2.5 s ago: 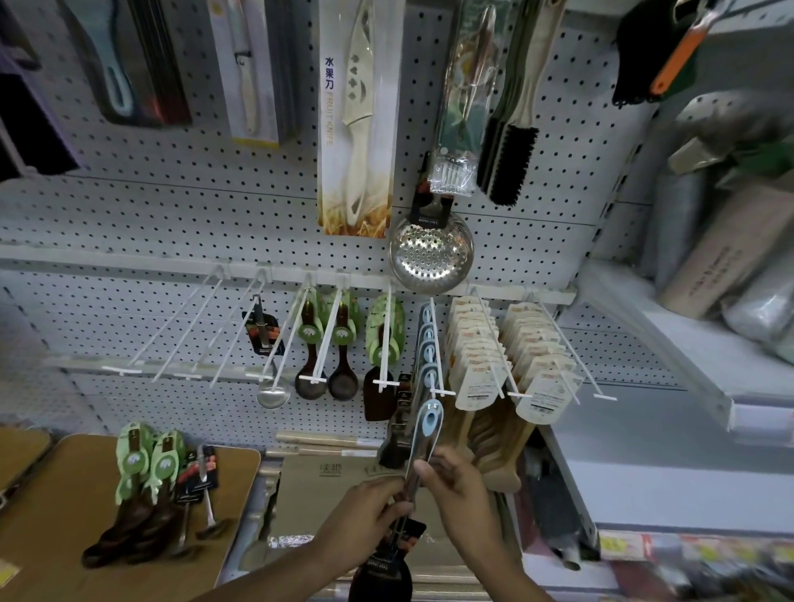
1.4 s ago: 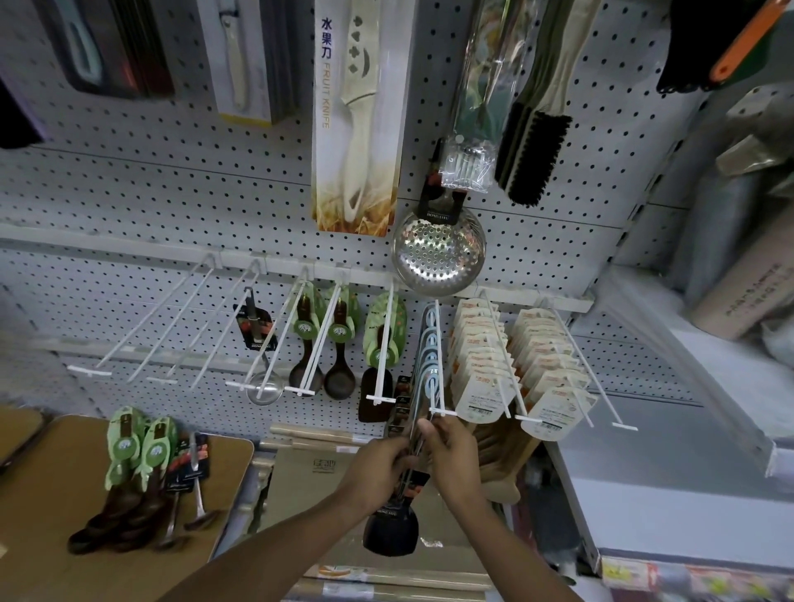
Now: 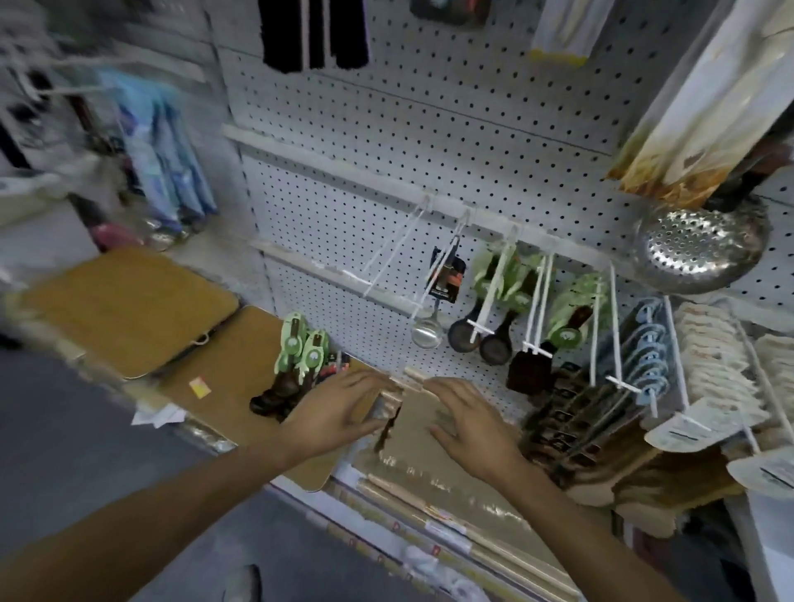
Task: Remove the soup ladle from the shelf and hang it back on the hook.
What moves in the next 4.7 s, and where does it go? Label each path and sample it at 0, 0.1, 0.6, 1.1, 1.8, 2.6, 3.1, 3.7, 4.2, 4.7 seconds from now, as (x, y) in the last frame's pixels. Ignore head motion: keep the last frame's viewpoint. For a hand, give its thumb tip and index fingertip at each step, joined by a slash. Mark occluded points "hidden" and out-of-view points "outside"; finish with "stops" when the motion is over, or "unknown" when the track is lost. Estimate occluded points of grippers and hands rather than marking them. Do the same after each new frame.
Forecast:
wooden ladle with green card: (284, 366) (284, 366) (284, 366) (286, 357) (287, 353) (296, 388) (388, 428) (424, 431) (417, 430) (418, 426)
wooden ladle with green card: (306, 376) (306, 376) (306, 376) (306, 367) (307, 368) (337, 399) (442, 454) (482, 443) (483, 427) (500, 372)
left hand: (389, 422)/(395, 386) (362, 413)/(368, 377) (249, 381)/(258, 357) (272, 370)/(273, 363) (280, 359)/(278, 356) (289, 391)/(294, 369) (388, 435)/(399, 407) (425, 442)/(432, 416) (419, 440)/(428, 416) (420, 430)/(429, 408)
right hand: (425, 422)/(422, 383) (395, 411)/(397, 376) (282, 382)/(291, 358) (293, 381)/(301, 375) (302, 377)/(306, 373) (326, 406)/(333, 388) (430, 459)/(440, 444) (470, 447)/(479, 437) (475, 437)/(481, 424) (493, 386)/(497, 377)

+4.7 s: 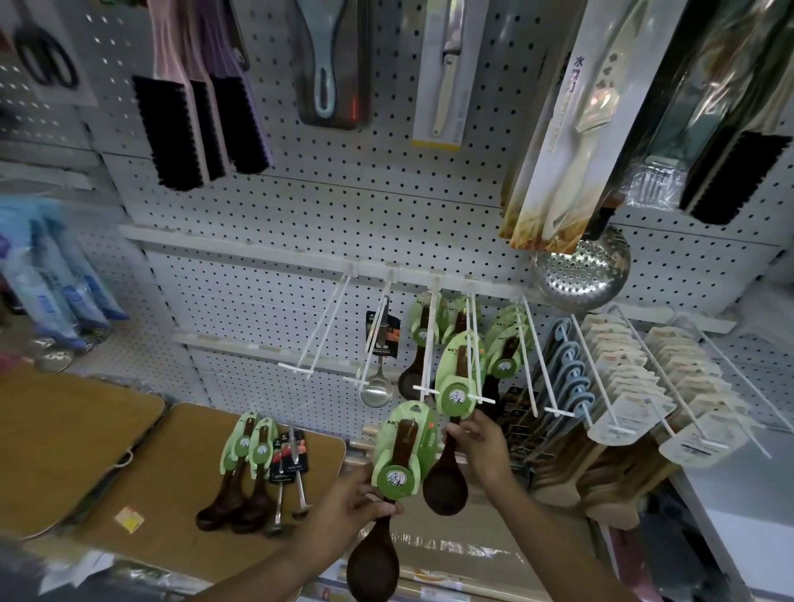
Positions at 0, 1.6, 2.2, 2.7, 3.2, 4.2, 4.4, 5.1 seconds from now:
wooden ladle with green card: (390, 500) (405, 488) (414, 413) (418, 384) (419, 360) stops
wooden ladle with green card: (455, 417) (453, 362) stops
left hand: (393, 506)/(397, 478) (409, 498)/(405, 477) (423, 423)/(422, 406) (415, 400)/(420, 386) (395, 413)/(387, 398) (194, 481)/(195, 465) (221, 475)/(221, 468) (227, 480)/(227, 474)
right hand: (452, 434)/(454, 423) (414, 447)/(414, 435) (419, 386)/(422, 377) (427, 358)/(419, 349) (422, 407)/(425, 390) (232, 471)/(240, 461) (238, 475)/(248, 472) (239, 484)/(244, 475)

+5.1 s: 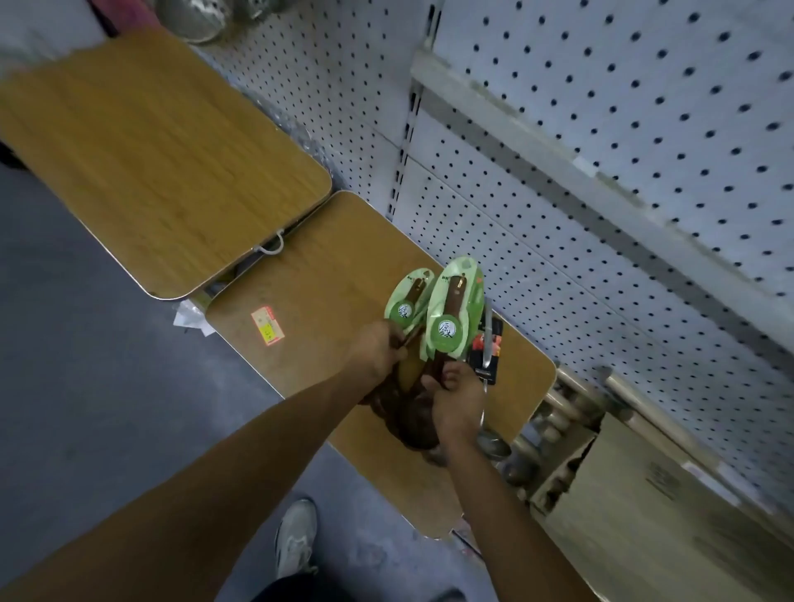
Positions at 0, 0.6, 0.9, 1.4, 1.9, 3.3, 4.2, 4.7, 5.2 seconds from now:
wooden ladle with green card: (399, 325) (513, 443) outside outside hidden hidden hidden hidden outside
wooden ladle with green card: (440, 350) (602, 468) outside outside outside outside stops
left hand: (401, 356)/(402, 346) (553, 512)/(548, 486) outside outside unknown
right hand: (424, 382)/(436, 374) (617, 545)/(667, 533) outside outside outside unknown

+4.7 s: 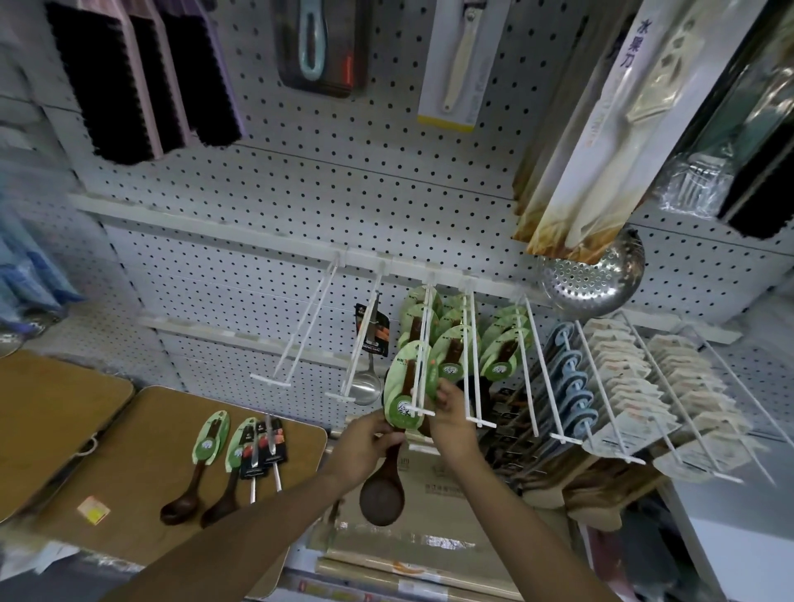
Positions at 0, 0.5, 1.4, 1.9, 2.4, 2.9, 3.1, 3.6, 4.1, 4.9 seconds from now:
wooden ladle with green card: (398, 427) (401, 378) hidden hidden hidden hidden hidden hidden (407, 369) (407, 369)
wooden ladle with green card: (201, 465) (201, 465) (201, 465) (194, 461) (201, 474) (146, 476) (134, 467) (188, 461) (288, 511) (367, 523)
wooden ladle with green card: (234, 473) (234, 473) (234, 473) (234, 473) (214, 486) (182, 473) (186, 459) (242, 467) (381, 514) (440, 500)
left hand: (407, 433)/(406, 427) (382, 427)/(371, 403) (174, 497)/(180, 462) (177, 480)/(174, 467) (189, 497)/(185, 492) (136, 498)/(135, 467) (128, 481)/(122, 458) (177, 480)/(183, 444) (289, 527)/(292, 500) (374, 536)/(378, 509)
right hand: (416, 404)/(420, 388) (408, 413)/(414, 401) (224, 476)/(226, 446) (210, 487)/(226, 483) (194, 501)/(197, 507) (169, 492)/(176, 475) (173, 476)/(170, 455) (223, 478)/(223, 458) (369, 530)/(370, 520) (436, 510)/(438, 490)

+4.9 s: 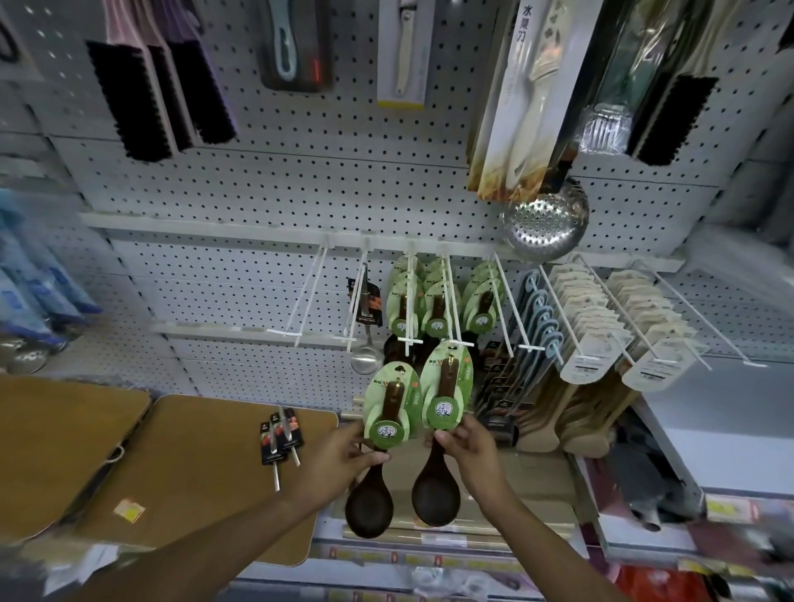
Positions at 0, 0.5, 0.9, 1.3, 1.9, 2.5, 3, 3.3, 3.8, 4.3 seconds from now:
wooden ladle with green card: (381, 451) (384, 440) (389, 442) (397, 448) (393, 440) (396, 430) (397, 401) (396, 392) (401, 355) (401, 355)
wooden ladle with green card: (442, 429) (440, 394) (439, 374) (435, 344) stops
left hand: (387, 455)/(388, 435) (392, 442)/(390, 425) (395, 446)/(395, 427) (404, 452)/(402, 432) (400, 447)/(396, 432) (402, 434)/(399, 418) (403, 407)/(400, 391) (405, 394)/(399, 384) (377, 391)/(380, 357) (359, 378)/(377, 347)
right hand: (438, 435)/(438, 418) (436, 401)/(437, 388) (437, 393)/(451, 374) (418, 428)/(415, 401) (402, 403)/(398, 390) (404, 394)/(402, 380) (405, 368)/(403, 356) (404, 361)/(404, 348) (433, 367)/(436, 351) (467, 370)/(465, 345)

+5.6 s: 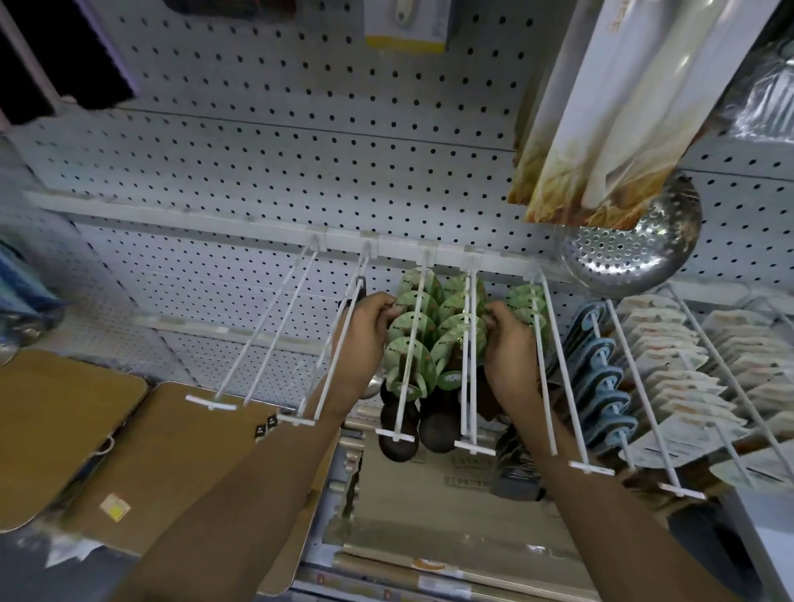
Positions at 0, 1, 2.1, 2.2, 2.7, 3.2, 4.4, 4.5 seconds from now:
wooden ladle with green card: (447, 389) (447, 389) (447, 387) (448, 386) (464, 401) (449, 411) (457, 392) (457, 392)
left hand: (388, 310)/(398, 321) (392, 328)/(400, 338) (379, 362)/(383, 353) (394, 365)/(388, 359) (380, 358)/(380, 367) (396, 361)/(393, 375) (254, 496)/(262, 457) (237, 499)/(245, 462)
right hand: (487, 317)/(465, 321) (492, 343)/(475, 340) (478, 374)/(479, 360) (476, 366)/(473, 367) (488, 365)/(487, 377) (481, 379)/(492, 400) (305, 491)/(305, 454) (285, 492)/(285, 453)

